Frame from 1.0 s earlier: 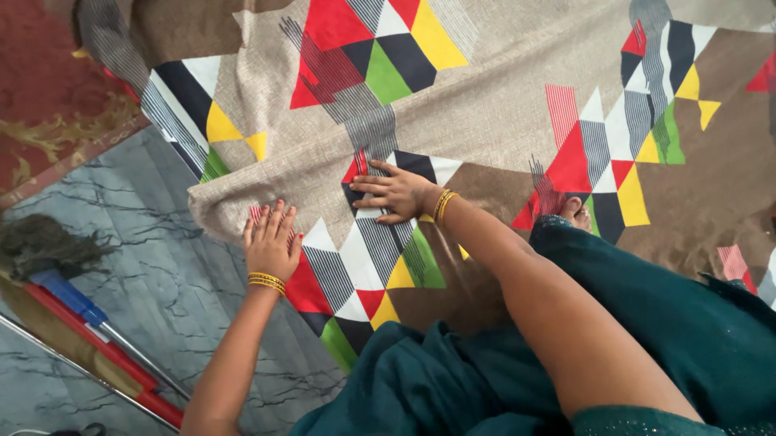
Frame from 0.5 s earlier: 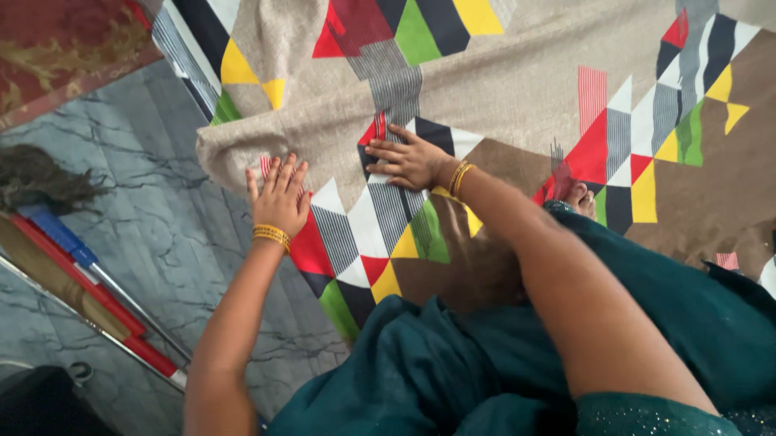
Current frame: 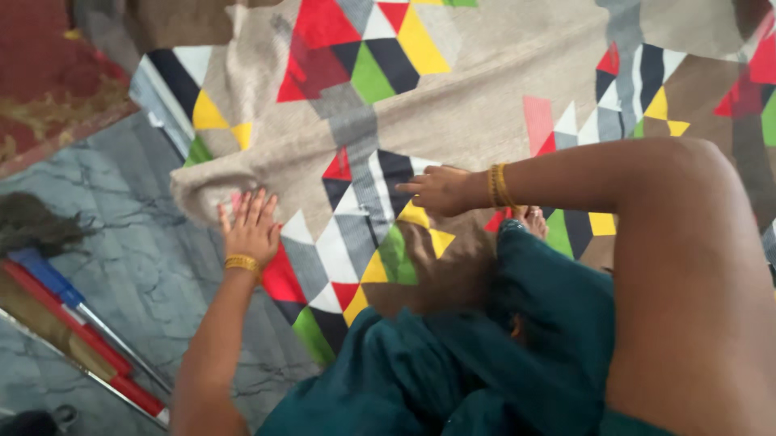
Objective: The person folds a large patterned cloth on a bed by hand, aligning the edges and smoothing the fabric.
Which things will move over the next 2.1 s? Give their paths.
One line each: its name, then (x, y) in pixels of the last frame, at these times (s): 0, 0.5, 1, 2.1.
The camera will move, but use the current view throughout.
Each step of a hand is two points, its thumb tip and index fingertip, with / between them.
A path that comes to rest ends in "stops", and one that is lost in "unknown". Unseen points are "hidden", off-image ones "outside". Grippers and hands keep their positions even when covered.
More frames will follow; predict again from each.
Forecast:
large geometric patterned cloth: (473, 127) (468, 127) (484, 103) (475, 108)
left hand: (278, 226)/(273, 197) (276, 224)/(268, 193) (380, 110)/(365, 96) (408, 114)/(398, 65)
right hand: (430, 207)/(417, 202) (484, 136)/(486, 134) (484, 63)/(486, 47) (484, 61)/(487, 50)

